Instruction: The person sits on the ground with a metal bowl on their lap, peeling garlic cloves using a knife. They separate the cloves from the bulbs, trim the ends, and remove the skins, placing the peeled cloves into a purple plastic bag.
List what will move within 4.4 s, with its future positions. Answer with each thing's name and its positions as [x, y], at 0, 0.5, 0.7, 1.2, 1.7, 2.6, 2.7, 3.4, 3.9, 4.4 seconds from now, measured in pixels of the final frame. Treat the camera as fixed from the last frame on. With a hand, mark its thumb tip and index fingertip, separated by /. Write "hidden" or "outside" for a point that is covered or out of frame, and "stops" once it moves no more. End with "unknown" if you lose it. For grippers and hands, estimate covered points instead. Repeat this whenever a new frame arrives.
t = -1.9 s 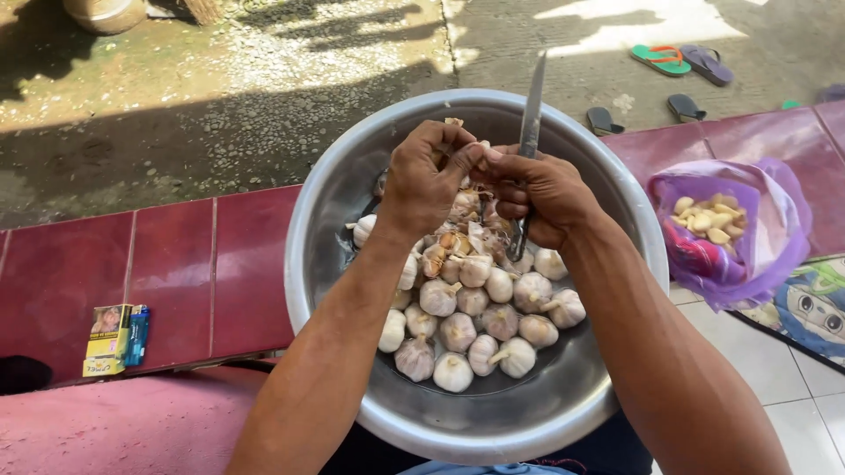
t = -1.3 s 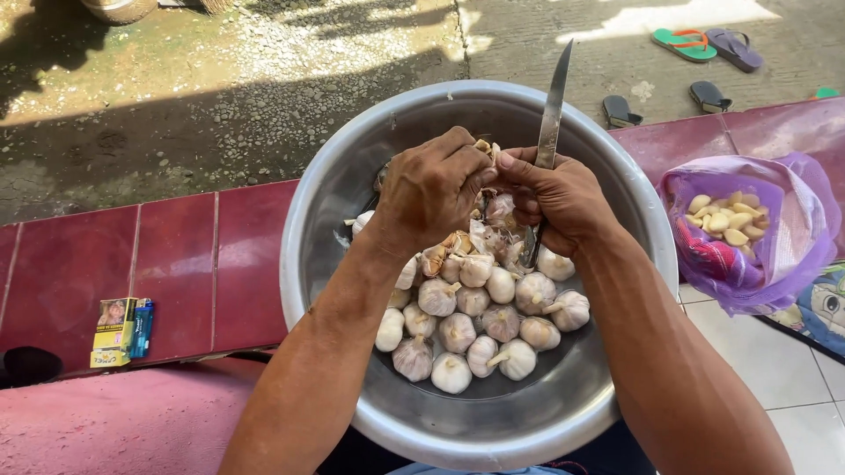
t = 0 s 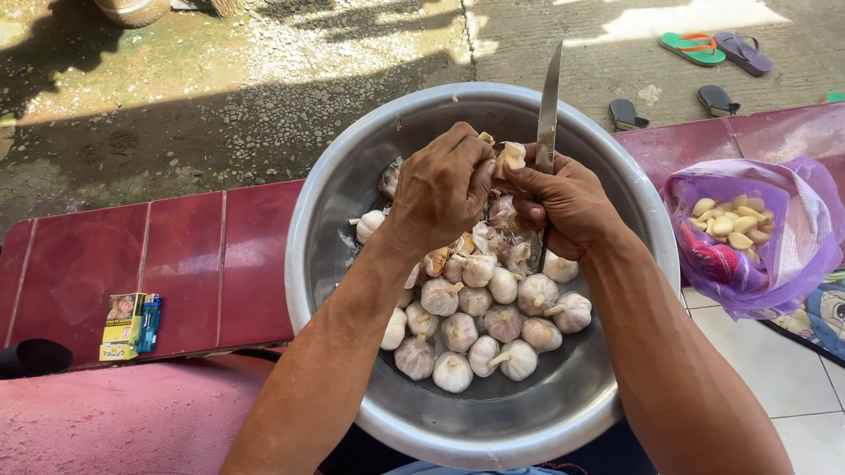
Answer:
steel knife: [545, 152] [548, 153] [545, 154] [555, 148] [560, 144] [560, 142] [556, 144] [536, 153] [537, 154] [689, 102]
small garlic clove: [511, 157] [510, 159] [501, 159] [493, 154] [501, 160] [505, 157] [500, 164] [493, 171] [492, 168] hidden
left hand: [491, 159]/[488, 165] [477, 149]/[479, 163] [487, 156]/[485, 170] [485, 147]/[490, 165] [477, 139]/[482, 156] [497, 162]/[493, 168] [490, 155]/[493, 161] [486, 150]/[493, 155] [486, 146]/[486, 168] [464, 206]/[489, 173]
right hand: [503, 163]/[510, 162] [504, 165]/[510, 167] [499, 169]/[506, 169] [499, 161]/[506, 162] [505, 163]/[508, 157] [504, 165]/[508, 153] [500, 168]/[503, 155] [493, 176]/[513, 124] [497, 170]/[514, 119] [637, 153]/[661, 109]

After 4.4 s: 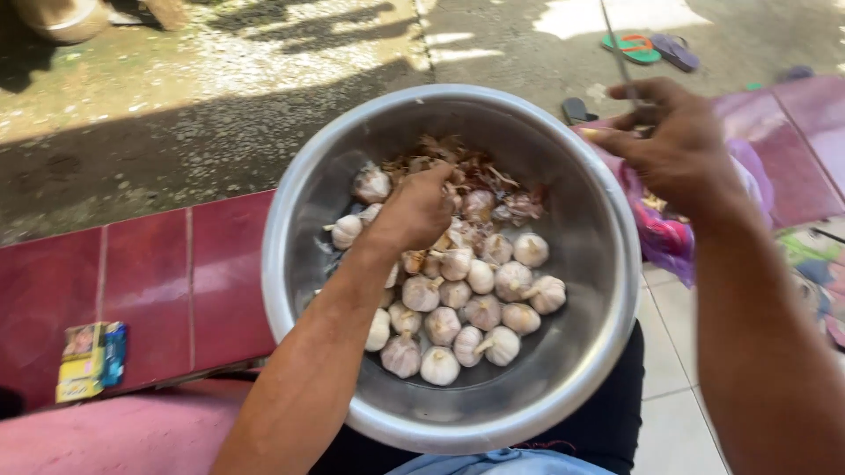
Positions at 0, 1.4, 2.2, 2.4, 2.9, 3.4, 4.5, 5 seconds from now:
steel knife: [631, 92] [507, 157] [519, 148] [519, 149] [507, 155] [514, 151] stops
left hand: [436, 203]/[457, 170] [461, 159]/[463, 167] [463, 171]/[461, 168] [456, 159]/[455, 169] [457, 158]/[455, 164] [462, 157]/[463, 162] [476, 161]/[468, 166] [439, 143]/[449, 150]
right hand: [591, 141]/[608, 100] [470, 158]/[478, 167] [478, 162]/[488, 163] [480, 165]/[488, 164] [472, 171]/[466, 157] [478, 169]/[477, 155] [478, 164]/[479, 151] [473, 168]/[477, 154]

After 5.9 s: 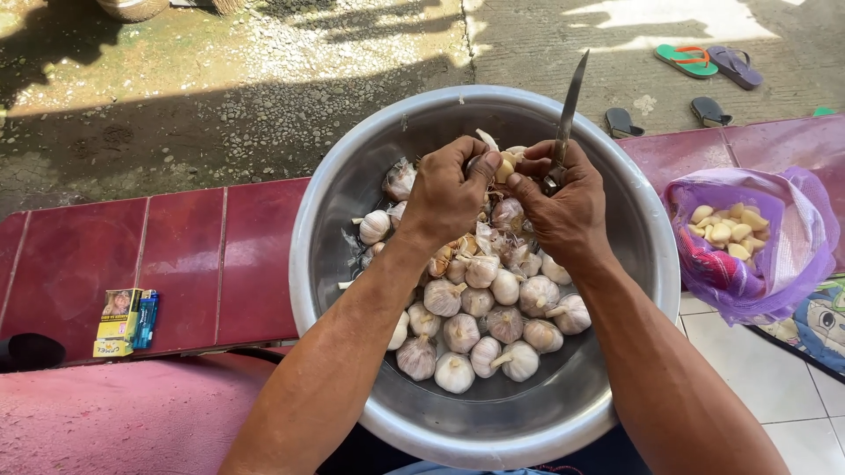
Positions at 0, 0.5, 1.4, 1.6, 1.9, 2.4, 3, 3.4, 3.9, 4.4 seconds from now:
steel knife: [558, 156] [555, 152] [797, 216] [807, 219] [645, 166] [522, 187] [539, 177] [527, 182] stops
plump garlic clove: [503, 169] [510, 163] [749, 230] hidden hidden hidden hidden hidden hidden hidden
brownish garlic clove: hidden hidden hidden hidden hidden [495, 197] [505, 181] [518, 188] [507, 197] [499, 196]
left hand: [498, 153]/[499, 173] [495, 149]/[501, 166] [432, 237]/[471, 235] [436, 252]/[437, 247] [457, 244]/[460, 243] [491, 203]/[491, 202] [507, 186]/[510, 162] [504, 201]/[521, 183] [498, 205]/[503, 197] [488, 200]/[492, 182]
right hand: [516, 171]/[533, 152] [510, 170]/[520, 151] [746, 231]/[763, 241] [740, 218]/[770, 214] [597, 169]/[618, 154] [483, 224]/[491, 187] [513, 204]/[511, 172] [512, 200]/[512, 186] [514, 202]/[513, 192] [508, 205]/[498, 189]

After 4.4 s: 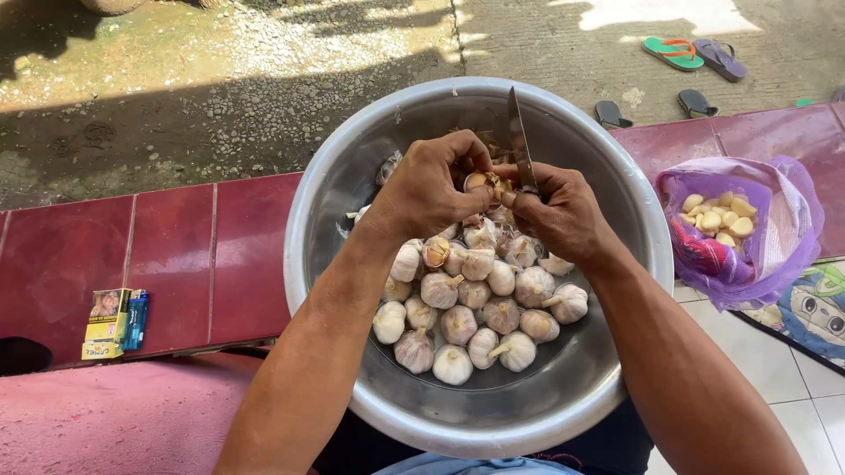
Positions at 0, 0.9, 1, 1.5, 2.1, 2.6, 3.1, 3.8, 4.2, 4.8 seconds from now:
steel knife: [526, 174] [570, 151] [571, 152] [494, 152] [497, 169] [501, 176] [499, 181] [505, 174] [509, 170] [516, 159]
brownish garlic clove: [495, 186] [521, 156] [520, 152] [491, 142] [496, 144] [500, 147] [502, 150] [510, 152] [515, 150] [526, 150]
left hand: [484, 190]/[488, 171] [458, 167]/[473, 158] [516, 180]/[520, 143] [487, 147]/[490, 125] [486, 148]/[502, 126] [493, 150]/[505, 127] [490, 152]/[507, 130] [502, 162]/[509, 133] [512, 161]/[514, 132] [520, 159]/[520, 142]
right hand: [504, 195]/[494, 179] [528, 163]/[523, 151] [522, 165]/[521, 155] [524, 182]/[511, 134] [511, 188]/[503, 152] [512, 189]/[506, 154] [515, 200]/[509, 161] [522, 192]/[515, 164] [521, 186]/[518, 159] [527, 181]/[528, 163]

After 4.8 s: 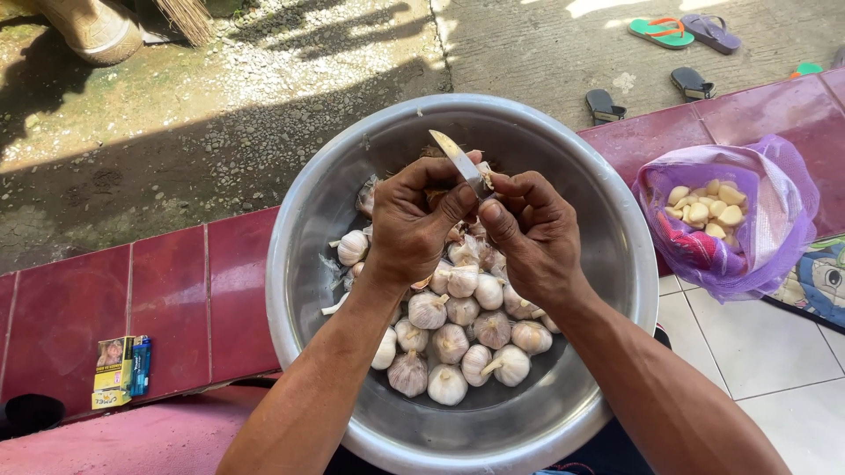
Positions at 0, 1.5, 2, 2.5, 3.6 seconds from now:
steel knife: [478, 182] [478, 194] [471, 202] [483, 182] [521, 186]
brownish garlic clove: [482, 175] [475, 179] [465, 188] [471, 196] [482, 190]
left hand: [477, 185]/[476, 168] [474, 192]/[476, 170] [453, 195]/[460, 179] [456, 189]/[471, 178] [477, 198]/[479, 183]
right hand: [492, 203]/[491, 184] [483, 210]/[478, 171] [483, 220]/[472, 184] [501, 189]/[487, 184] [512, 166]/[493, 165]

